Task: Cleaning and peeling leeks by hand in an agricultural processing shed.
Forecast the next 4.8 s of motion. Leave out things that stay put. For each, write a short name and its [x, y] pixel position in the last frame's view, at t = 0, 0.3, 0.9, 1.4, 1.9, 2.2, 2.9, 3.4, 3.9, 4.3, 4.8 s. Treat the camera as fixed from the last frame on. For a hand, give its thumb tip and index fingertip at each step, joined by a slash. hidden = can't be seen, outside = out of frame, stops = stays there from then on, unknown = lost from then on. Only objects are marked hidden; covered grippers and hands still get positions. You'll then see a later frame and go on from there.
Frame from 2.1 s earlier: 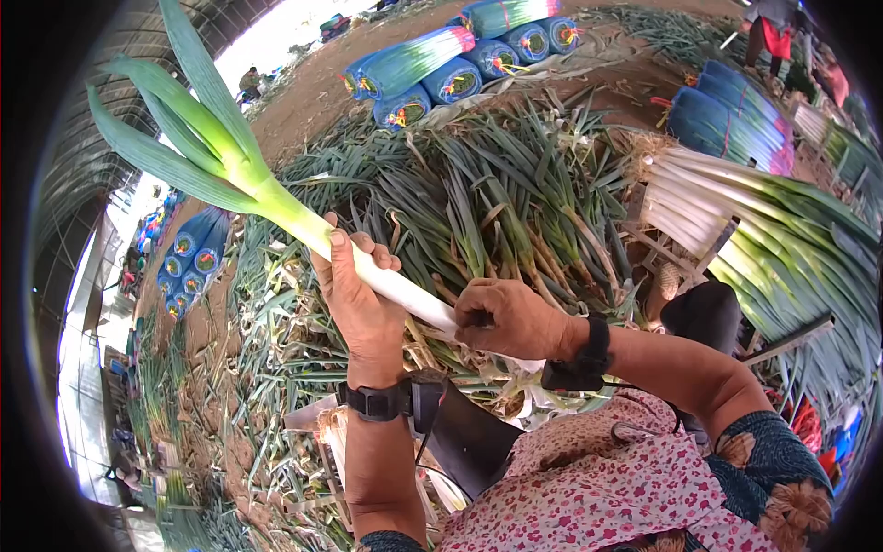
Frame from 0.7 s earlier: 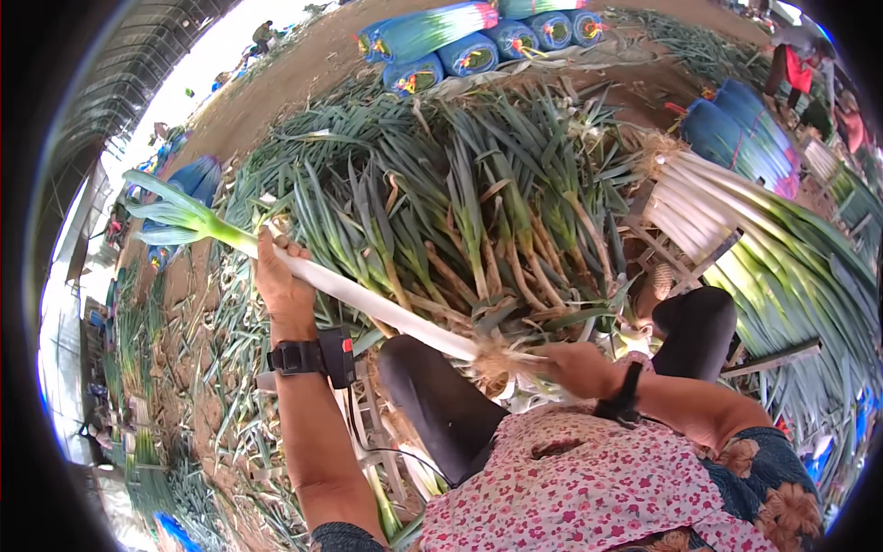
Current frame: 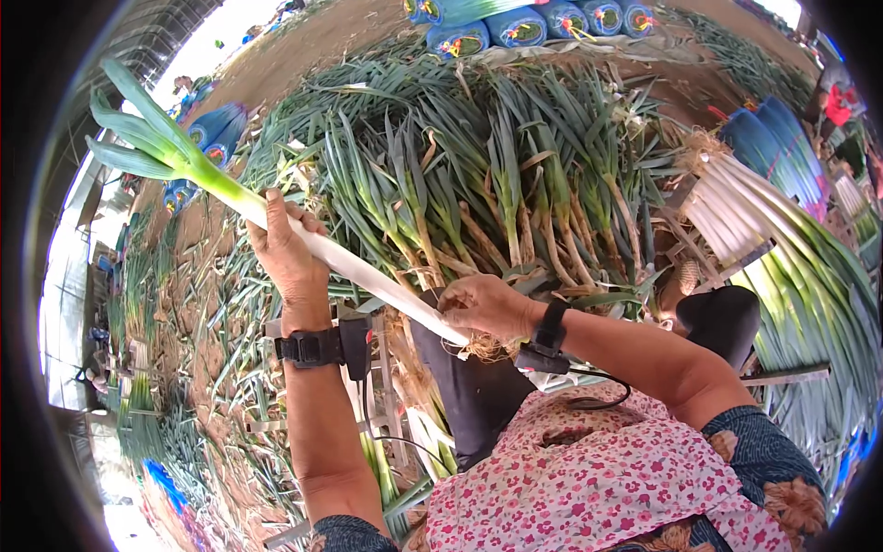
peeled leek with long white stalk: [301, 237] [299, 247] [305, 234] [307, 230] [295, 233] [299, 223] [295, 223] [294, 220] [294, 196] [292, 194] [252, 205]
left hand: [274, 190]/[273, 201] [269, 200]/[266, 204] [277, 182]/[276, 190] [282, 178]/[280, 194] [270, 189]/[257, 193] [291, 182]/[251, 177] [284, 184]/[234, 188] [286, 185]/[236, 187] [302, 184]/[268, 176] [272, 169]/[273, 170] [235, 164]/[225, 163]
right hand: [448, 315]/[445, 303] [445, 320]/[449, 314] [458, 343]/[461, 329] [455, 346]/[460, 336] [460, 356]/[461, 340] [455, 337]/[462, 321] [456, 347]/[458, 335] [450, 358]/[450, 354] [471, 371]/[496, 365] [470, 319]/[470, 325] [531, 324]/[538, 304]

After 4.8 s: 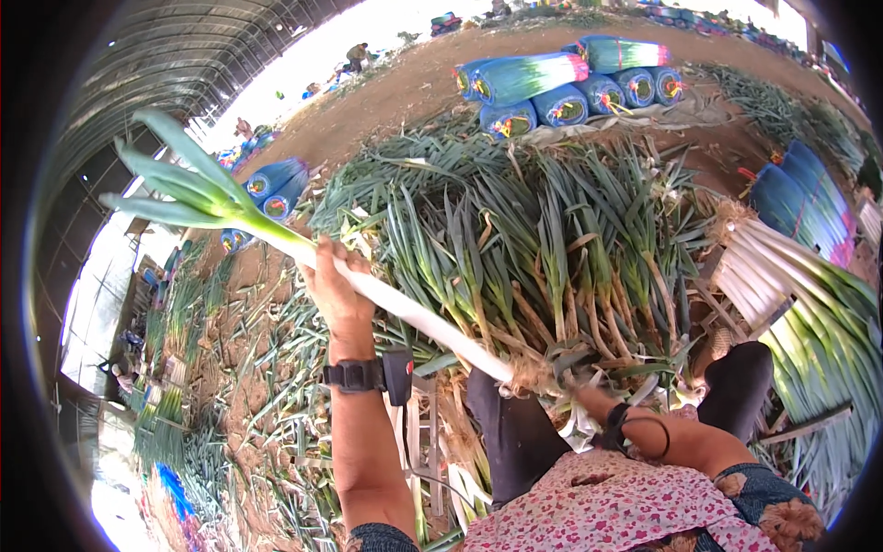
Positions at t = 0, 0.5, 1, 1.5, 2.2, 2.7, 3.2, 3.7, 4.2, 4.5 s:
peeled leek with long white stalk: [342, 272] [489, 246] [774, 287] [838, 253] [827, 268] [818, 280] [815, 275] [830, 293] [823, 291] [818, 285]
left hand: [331, 236]/[319, 233] [513, 267]/[506, 252] [607, 338]/[601, 324] [693, 190]/[688, 180] [766, 242]/[769, 232] [764, 248]/[767, 239] [769, 248]/[771, 240] [768, 251]/[765, 245] stops
right hand: [570, 394]/[578, 375] [550, 285]/[531, 263] [808, 279]/[805, 268] [858, 279]/[857, 267] [837, 286]/[836, 284] [829, 295]/[827, 299] [824, 286]/[824, 296] [847, 307]/[847, 318] [847, 309]/[846, 324] [855, 326]/[854, 323]

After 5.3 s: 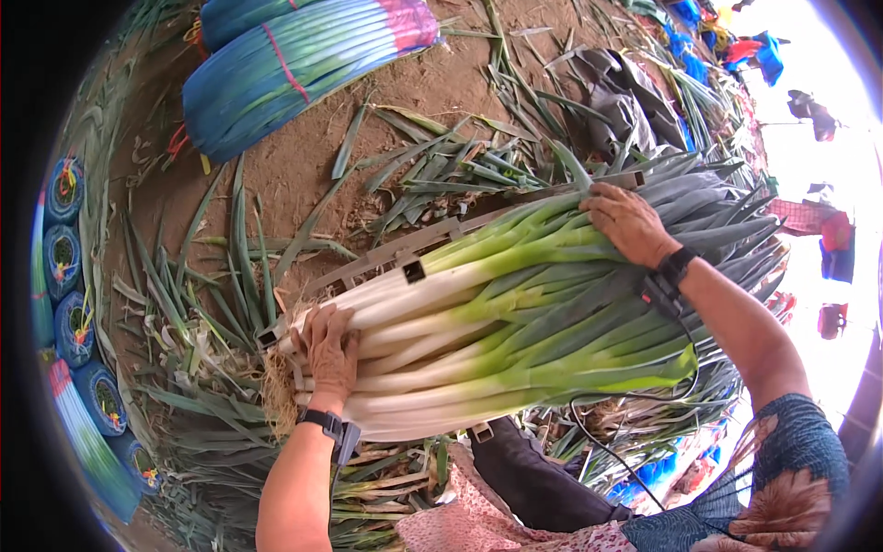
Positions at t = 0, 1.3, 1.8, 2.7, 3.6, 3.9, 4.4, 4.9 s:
peeled leek with long white stalk: [517, 235] [489, 248] [477, 253] [481, 256] [471, 253] stops
left hand: [356, 330]/[350, 310] [355, 333]/[341, 311] [353, 325]/[337, 308] [360, 302]/[340, 316] [328, 282]/[331, 295] [320, 291]/[314, 296] [361, 314]/[351, 290] [348, 320]/[341, 293]
right hand: [596, 217]/[588, 205] [584, 248]/[563, 209] [548, 263]/[531, 236] [531, 255]/[532, 241] [520, 244]/[521, 228] stops

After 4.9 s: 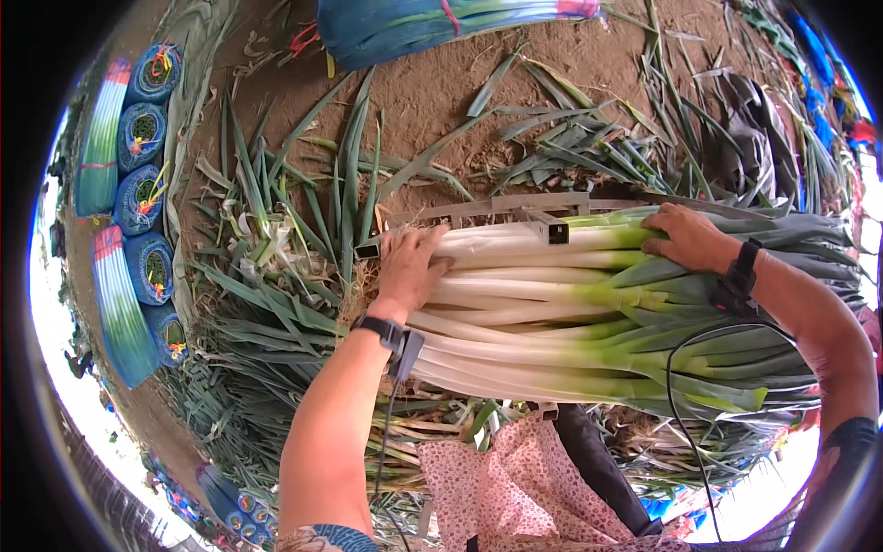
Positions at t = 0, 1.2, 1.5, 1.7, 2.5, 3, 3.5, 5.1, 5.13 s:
peeled leek with long white stalk: [596, 235] [629, 235] [623, 232] [615, 232] [585, 237] [582, 233] [575, 233] [607, 231] [607, 231]
left hand: [449, 257]/[452, 228] [489, 259]/[487, 234] [494, 258]/[490, 233] [479, 247]/[475, 220] [465, 337]/[449, 308] [469, 340]/[451, 310] [438, 251]/[427, 230] [456, 296]/[436, 277] [455, 296]/[436, 277]
right hand: [648, 246]/[647, 222] [732, 267]/[729, 234] [735, 251]/[737, 229] [748, 243]/[742, 229] [594, 257]/[601, 227] [572, 248]/[576, 229] [564, 243]/[564, 221] [672, 354]/[657, 317] [676, 348]/[661, 311]

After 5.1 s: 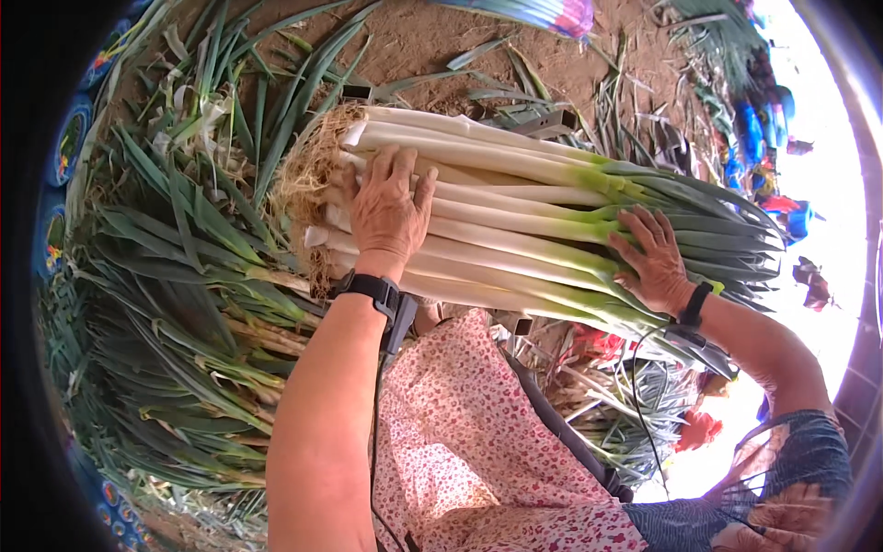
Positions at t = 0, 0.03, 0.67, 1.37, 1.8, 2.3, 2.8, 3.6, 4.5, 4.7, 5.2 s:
bunch of unpeeled leeks: hidden hidden [263, 372] [263, 372] [263, 372] [263, 372] [277, 386] [261, 400] [243, 391] stops
thick leek with broad leaves and curved stalk: hidden hidden hidden hidden hidden [312, 307] [312, 307] [312, 307] [316, 312] [301, 354] [407, 527]
left hand: [427, 178]/[410, 156] [428, 177]/[412, 155] [441, 448]/[431, 437] [418, 471]/[411, 460] [370, 510]/[358, 499] [416, 498]/[406, 486] [411, 492]/[399, 481] [321, 429]/[300, 428] [320, 480]/[313, 467] [333, 499]/[327, 484] [334, 519]/[325, 502]
right hand: [619, 281]/[610, 237] [622, 276]/[613, 234] [641, 218]/[641, 181] [430, 476]/[414, 462] [445, 445]/[438, 434] [379, 443]/[374, 433] [346, 410]/[344, 396] [294, 430]/[290, 411] [337, 333]/[340, 318] [326, 372]/[332, 363] [440, 523]/[440, 510]

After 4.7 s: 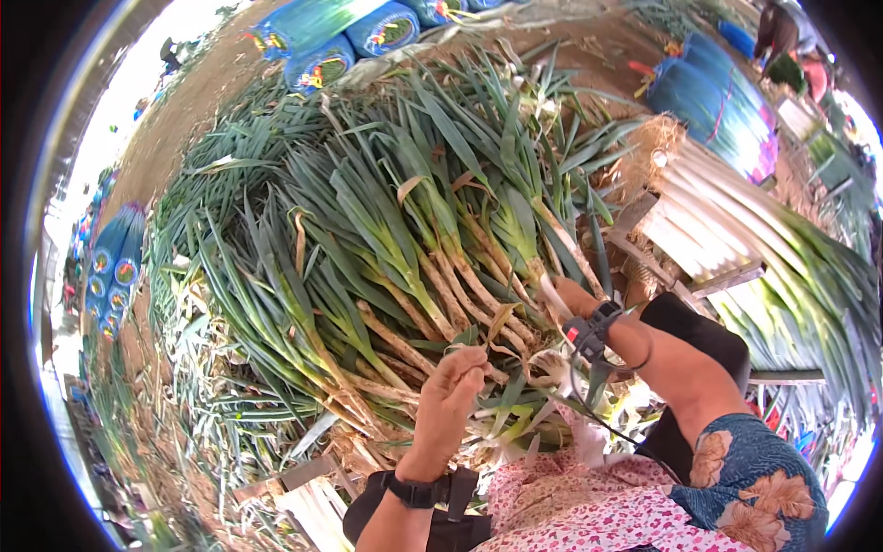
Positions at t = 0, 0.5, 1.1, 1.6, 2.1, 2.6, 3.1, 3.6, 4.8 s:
thick leek with broad leaves and curved stalk: [531, 262] [622, 389] [364, 385] [379, 388] [336, 378] [375, 388] [307, 385] [295, 381] [368, 393]
broad outer leek leaf: hidden hidden [248, 300] [367, 310] hidden hidden hidden hidden hidden
long outer leek leaf: hidden hidden hidden [258, 357] [272, 390] [320, 385] [405, 485] [704, 381] hidden
left hand: [476, 370]/[481, 353] [452, 390]/[460, 366] [342, 397]/[351, 361] [373, 397]/[365, 370] [325, 387]/[320, 362] [352, 389]/[362, 359] [251, 383]/[260, 366] [232, 381]/[246, 368] [329, 382]/[337, 355]
right hand: [536, 296]/[541, 299] [635, 440]/[637, 428] [401, 424]/[394, 376] [426, 426]/[436, 394] [510, 409]/[521, 356] [413, 419]/[405, 400] [516, 494]/[529, 479] [769, 414]/[778, 395] [364, 416]/[376, 380]

